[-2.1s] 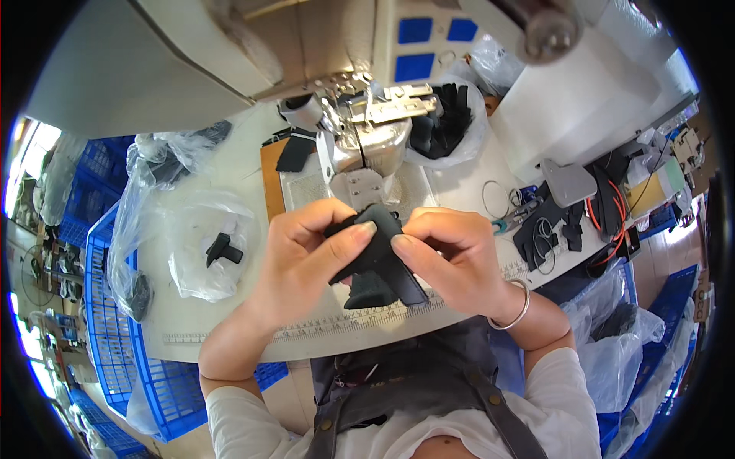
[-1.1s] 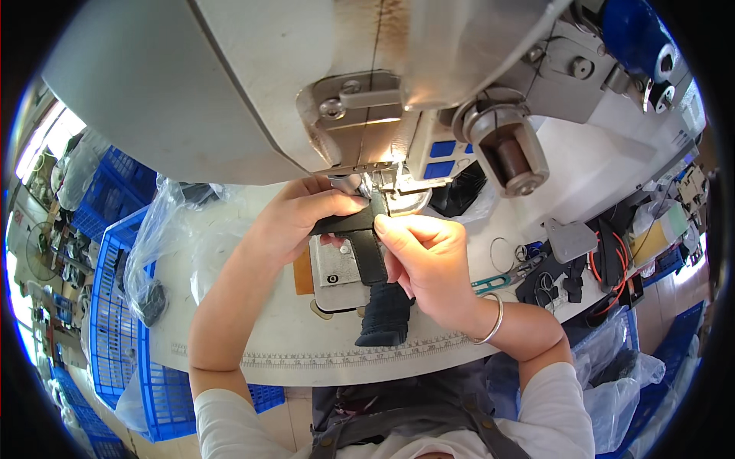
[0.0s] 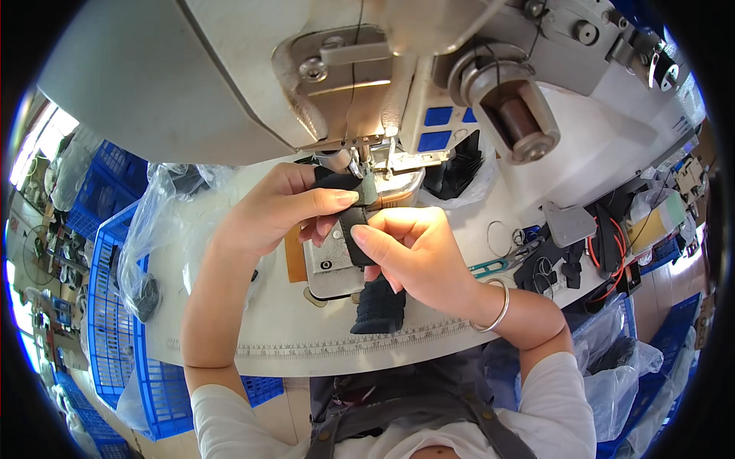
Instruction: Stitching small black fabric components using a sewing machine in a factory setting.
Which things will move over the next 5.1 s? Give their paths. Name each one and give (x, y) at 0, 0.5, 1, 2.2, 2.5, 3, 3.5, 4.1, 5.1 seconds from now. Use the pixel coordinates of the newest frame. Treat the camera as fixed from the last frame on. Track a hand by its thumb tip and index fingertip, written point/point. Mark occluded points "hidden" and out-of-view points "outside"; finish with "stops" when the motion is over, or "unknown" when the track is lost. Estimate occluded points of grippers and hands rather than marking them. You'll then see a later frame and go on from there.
black T-shaped fabric piece with patch: (353, 213) (355, 213) (353, 213) (349, 197) (348, 195) (347, 193) (348, 199) (224, 244) hidden
bunch of black fabric pieces: (455, 170) (455, 170) (455, 170) (455, 170) (455, 170) (455, 170) (455, 170) (455, 170) (433, 168)
left hand: (350, 196)/(333, 217) (352, 197)/(341, 210) (349, 199)/(347, 203) (344, 179)/(343, 183) (343, 176)/(344, 182) (335, 167)/(341, 174) (342, 175)/(340, 181) (222, 239)/(219, 247) (320, 158)/(322, 150)
right hand: (359, 235)/(369, 263) (361, 238)/(372, 266) (358, 242)/(368, 265) (356, 221)/(363, 252) (357, 219)/(372, 254) unknown

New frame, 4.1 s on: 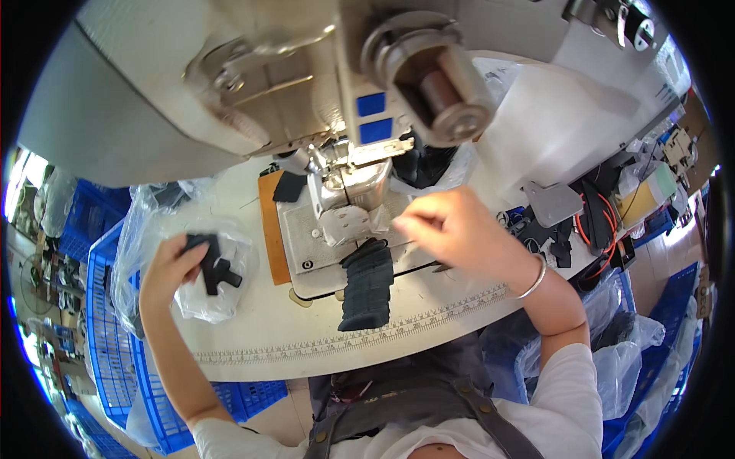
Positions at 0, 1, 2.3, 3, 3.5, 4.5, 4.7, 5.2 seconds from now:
black T-shaped fabric piece with patch: (206, 252) hidden hidden (212, 276) stops
bunch of black fabric pieces: (423, 163) (410, 156) (451, 208) (448, 223) (444, 228) stops
black T-shaped fabric piece: hidden hidden hidden hidden (453, 185) (436, 222) (436, 254) (435, 262)
small dark grey fabric patch: hidden hidden hidden (371, 321) (371, 321) (373, 325) (372, 325) (352, 297)
left hand: (204, 248)/(202, 256) (294, 157)/(296, 149) (314, 149)/(314, 130) (355, 327)/(349, 320) (351, 329)/(347, 318) (365, 339)/(360, 325) (364, 338)/(360, 325) (358, 304)/(351, 290)
right hand: (407, 224)/(426, 231) (408, 157)/(404, 118) (438, 252)/(413, 218) (451, 242)/(429, 223) (467, 187)/(465, 176) (456, 223)/(454, 212) (457, 258)/(449, 238) (455, 268)/(448, 254)

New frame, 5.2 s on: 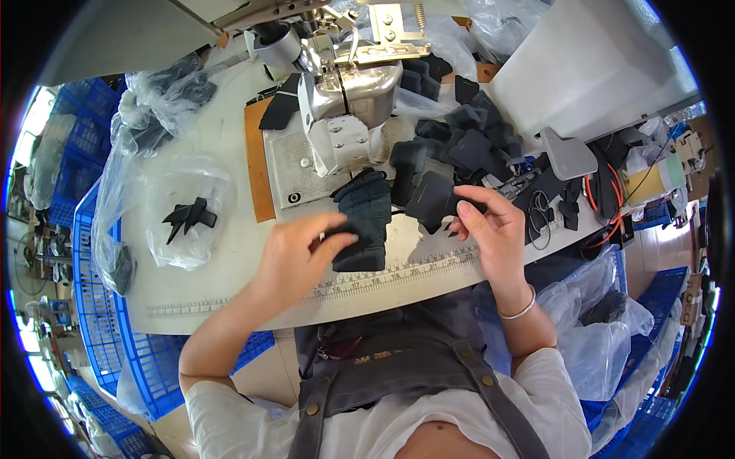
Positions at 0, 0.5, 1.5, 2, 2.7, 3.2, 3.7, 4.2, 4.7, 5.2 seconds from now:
black T-shaped fabric piece: (438, 200) (400, 193) (395, 195) (400, 200) (382, 192) (294, 114) (297, 106) (296, 109) (292, 108) (300, 105)
small dark grey fabric patch: (342, 234) (377, 209) (372, 192) (376, 188) (368, 182) (296, 101) (299, 93) (298, 94) (303, 76) (307, 73)
left hand: (349, 243)/(342, 227) (371, 218)/(363, 208) (360, 211)/(344, 207) (367, 200)/(352, 191) (359, 198)/(358, 199) (304, 91)/(310, 98) (307, 90)/(310, 92) (301, 89)/(306, 92) (302, 97)/(299, 119) (307, 99)/(304, 108)
right hand: (460, 208)/(452, 193) (412, 223)/(418, 216) (385, 237)/(389, 229) (397, 216)/(413, 224) (397, 208)/(408, 213) (337, 120)/(350, 160) (339, 114)/(355, 162) (337, 116)/(345, 162) (313, 142)/(322, 175) (320, 152)/(341, 186)

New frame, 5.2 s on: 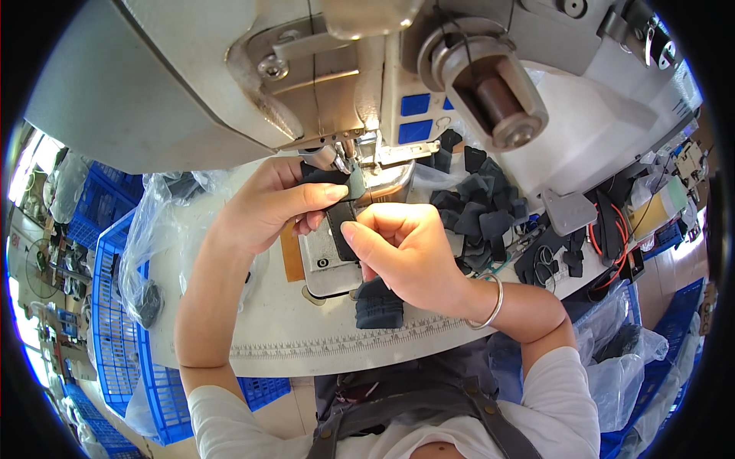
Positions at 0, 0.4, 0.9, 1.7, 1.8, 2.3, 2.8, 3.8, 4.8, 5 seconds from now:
black T-shaped fabric piece: (341, 213) (333, 208) (333, 197) (335, 201) (333, 202) (220, 270) (229, 272) stops
small dark grey fabric patch: (343, 181) (332, 177) (331, 178) (333, 182) (329, 183) (218, 268) (227, 269) stops
black T-shaped fabric piece: hidden hidden hidden hidden hidden (493, 229) (490, 230) (399, 287) (391, 286) (396, 289)
small dark grey fabric patch: hidden hidden hidden hidden hidden (379, 319) (380, 319) (386, 285) (381, 269) (384, 271)
left hand: (339, 187)/(335, 192) (338, 185)/(336, 189) (327, 161)/(326, 167) (327, 165)/(329, 174) (327, 165)/(328, 175) (195, 267)/(185, 255) (374, 332)/(368, 320) (380, 297)/(370, 298) (374, 281)/(359, 284) (376, 285)/(363, 282)
right hand: (350, 233)/(366, 261) (350, 225)/(364, 253) (348, 208)/(364, 241) (350, 216)/(368, 251) (347, 216)/(362, 247) (521, 226)/(522, 228) (498, 246)/(509, 239) (405, 314)/(409, 300) (398, 294)/(401, 292) (405, 285)/(411, 291)

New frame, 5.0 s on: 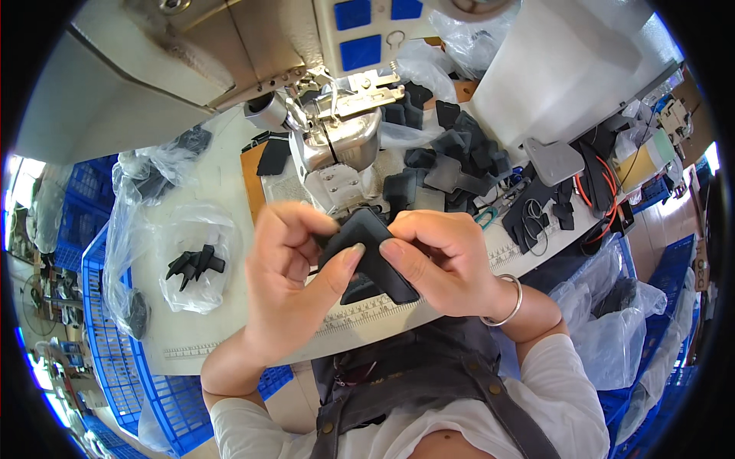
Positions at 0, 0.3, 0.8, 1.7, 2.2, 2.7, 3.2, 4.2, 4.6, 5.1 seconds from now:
black T-shaped fabric piece: (378, 256) (374, 263) (305, 191) (296, 173) (296, 171) (300, 173) (296, 172) (290, 155) stops
small dark grey fabric patch: (359, 235) (357, 246) (286, 172) (285, 151) (287, 149) (298, 135) (294, 133) (287, 137) stops
left hand: (353, 252)/(338, 251) (352, 253)/(351, 253) (298, 150)/(301, 162) (295, 136)/(297, 135) (294, 130)/(296, 138) (300, 147)/(299, 160) (300, 151)/(302, 154) (288, 132)/(289, 134) (280, 128)/(284, 131) (288, 129)/(290, 139)
right hand: (385, 250)/(394, 255) (388, 263)/(396, 259) (326, 178)/(346, 215) (322, 156)/(332, 198) (329, 162)/(341, 207) (318, 198)/(341, 227) (316, 196)/(336, 227) (309, 181)/(322, 212) (308, 175)/(338, 214) (310, 181)/(329, 216)

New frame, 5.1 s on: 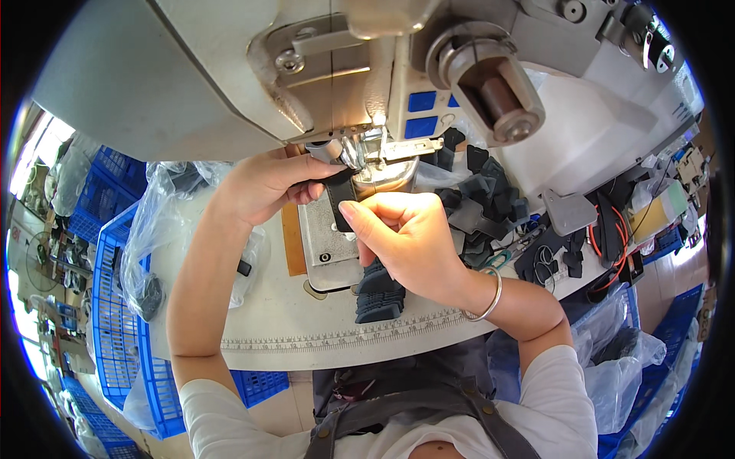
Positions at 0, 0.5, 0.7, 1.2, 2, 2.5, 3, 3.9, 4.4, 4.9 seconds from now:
black T-shaped fabric piece: (340, 193) (227, 227) (220, 265) (231, 265) (231, 265) (231, 265) (231, 265) (231, 265) hidden hidden
small dark grey fabric patch: (336, 176) (225, 219) (218, 263) (229, 263) (229, 263) (229, 263) (229, 263) (229, 263) hidden hidden
black T-shaped fabric piece: hidden hidden (482, 193) (479, 208) (408, 252) (399, 270) (404, 281) (351, 233) (344, 209) (343, 209)
small dark grey fabric patch: hidden (380, 313) (380, 313) (377, 314) (391, 264) (394, 265) (395, 265) (335, 220) (337, 190) (337, 190)
left hand: (333, 160)/(333, 169) (229, 222)/(224, 233) (197, 258)/(180, 263) (382, 326)/(372, 299) (388, 277)/(372, 268) (385, 278)/(368, 277) (388, 278)/(368, 276) (346, 204)/(340, 214) (341, 171)/(344, 171) (340, 171)/(341, 174)
right hand: (349, 212)/(361, 244) (445, 215)/(440, 225) (505, 214)/(507, 211) (492, 231)/(499, 220) (417, 283)/(421, 273) (408, 292)/(411, 286) (411, 285)/(414, 283) (371, 220)/(381, 247) (364, 197)/(380, 233) (365, 196)/(371, 236)

